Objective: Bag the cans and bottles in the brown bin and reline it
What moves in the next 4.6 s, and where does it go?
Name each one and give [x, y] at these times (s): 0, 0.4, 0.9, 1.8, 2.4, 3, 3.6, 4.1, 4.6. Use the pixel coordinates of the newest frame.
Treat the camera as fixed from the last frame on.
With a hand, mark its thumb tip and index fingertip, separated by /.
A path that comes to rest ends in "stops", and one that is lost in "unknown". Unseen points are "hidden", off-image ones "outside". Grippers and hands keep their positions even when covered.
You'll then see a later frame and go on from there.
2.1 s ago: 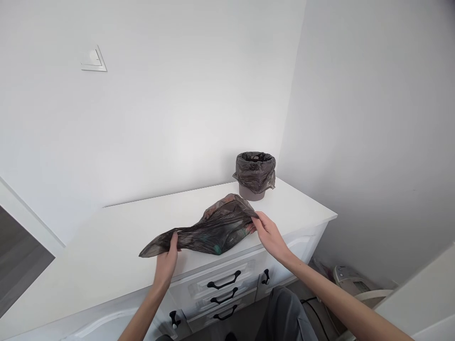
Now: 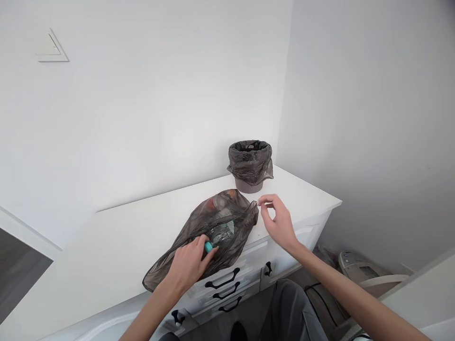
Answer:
clear bottle with teal cap: [221, 235] [146, 209] [137, 211] [127, 213] stops
clear bottle with teal cap: hidden [213, 232] [213, 232] [210, 234] [213, 229] [133, 238] [113, 229] [111, 224] [111, 224]
left hand: [214, 247]/[208, 247] [127, 197]/[119, 200] unknown

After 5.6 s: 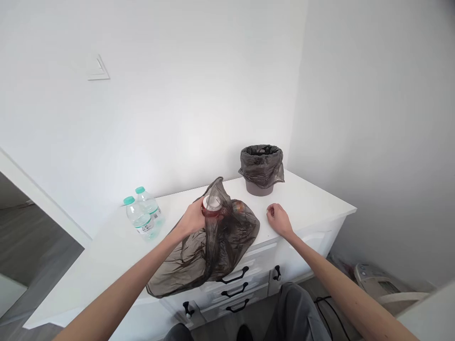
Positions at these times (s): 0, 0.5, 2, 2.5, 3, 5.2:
loose dark plastic bag: [213, 242] [206, 252] [217, 245] [221, 242] [220, 248] [218, 259]
orange soda can: [213, 207] [145, 246] [138, 239] stops
left hand: [223, 215]/[217, 202] [153, 234]/[151, 228] [201, 242]/[207, 241] unknown
right hand: [270, 212]/[268, 211] [263, 214]/[261, 212] [259, 212]/[260, 212] [254, 214]/[256, 200] [260, 209]/[262, 201] [258, 213]/[260, 207]

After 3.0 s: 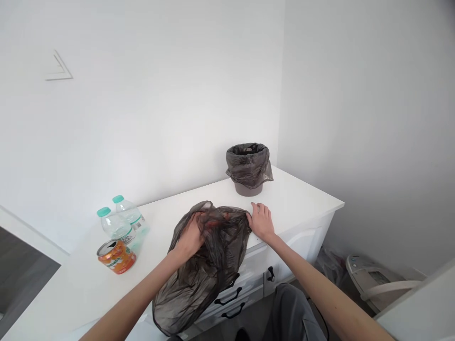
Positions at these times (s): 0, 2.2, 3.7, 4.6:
loose dark plastic bag: [206, 260] [206, 271] [169, 249] [193, 243]
left hand: [209, 228]/[213, 215] [73, 303]/[52, 305] [159, 193]/[174, 196] [118, 245]/[115, 265]
right hand: [249, 213]/[251, 204] [247, 218]/[249, 211] [197, 244]/[202, 251] [251, 304]/[252, 317]

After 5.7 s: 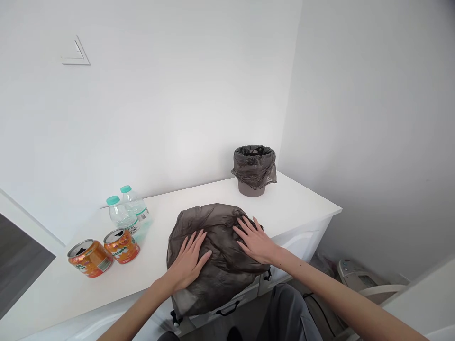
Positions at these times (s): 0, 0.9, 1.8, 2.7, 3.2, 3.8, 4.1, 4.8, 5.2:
loose dark plastic bag: [217, 254] [210, 244] [221, 235] [205, 248] [212, 247] [217, 236] [215, 240] stops
left hand: [208, 255]/[208, 232] [164, 272]/[184, 256] [216, 239]/[222, 227] [206, 277]/[213, 257] [193, 249]/[193, 235] [209, 253]/[216, 234] [202, 252]/[204, 231] [203, 251]/[206, 231] [200, 248]/[203, 229]
right hand: [235, 242]/[232, 227] [256, 243]/[247, 237] [254, 229]/[249, 217] [201, 232]/[208, 220] [222, 238]/[223, 243] [209, 249]/[205, 233] [211, 248]/[209, 231] [211, 246]/[209, 231] [223, 235]/[223, 224]

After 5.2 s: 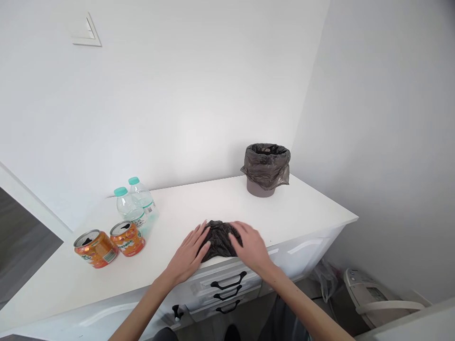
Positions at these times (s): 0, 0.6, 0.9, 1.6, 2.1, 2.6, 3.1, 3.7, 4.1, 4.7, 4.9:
loose dark plastic bag: [222, 240] [239, 228] [283, 207] [287, 210] [289, 208] [285, 212] stops
brown bin with liner: [265, 170] [265, 170] [265, 170] [265, 170] [265, 170] [265, 170] [261, 175] [213, 196] [192, 216] [202, 208] [202, 208]
left hand: [206, 246]/[211, 227] [201, 242]/[203, 231] [205, 243]/[206, 233] [205, 243]/[206, 231] [204, 244]/[206, 233] [203, 246]/[204, 234] [201, 250]/[202, 239] [191, 248]/[191, 236] [173, 251]/[175, 237] [176, 249]/[178, 235] [174, 255]/[179, 241]
right hand: [232, 234]/[231, 223] [260, 223]/[260, 215] [300, 202]/[303, 192] [269, 209]/[274, 201] [261, 212]/[263, 204] [264, 184]/[263, 172] [259, 165]/[264, 161] [221, 184]/[226, 183] [230, 197]/[223, 182] [236, 226]/[236, 215] [236, 227]/[236, 215]

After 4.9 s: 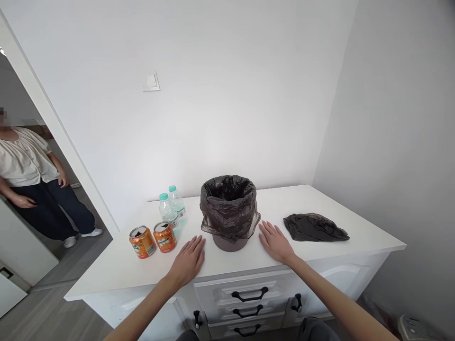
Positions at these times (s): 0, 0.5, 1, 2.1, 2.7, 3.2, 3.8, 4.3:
clear bottle with teal cap: [177, 206] [177, 206] [184, 183] hidden hidden hidden hidden hidden
clear bottle with teal cap: [168, 211] [168, 211] [168, 211] [168, 214] [190, 165] [231, 193] hidden hidden
orange soda can: [165, 237] [165, 237] [165, 237] [165, 237] [165, 237] [165, 237] [165, 237] [178, 242]
left hand: [203, 253]/[207, 242] [175, 188]/[173, 184] [188, 174]/[190, 168] [175, 195]/[172, 189] [181, 163]/[181, 152] [238, 191]/[242, 187] [178, 223]/[177, 218] [187, 230]/[184, 234]

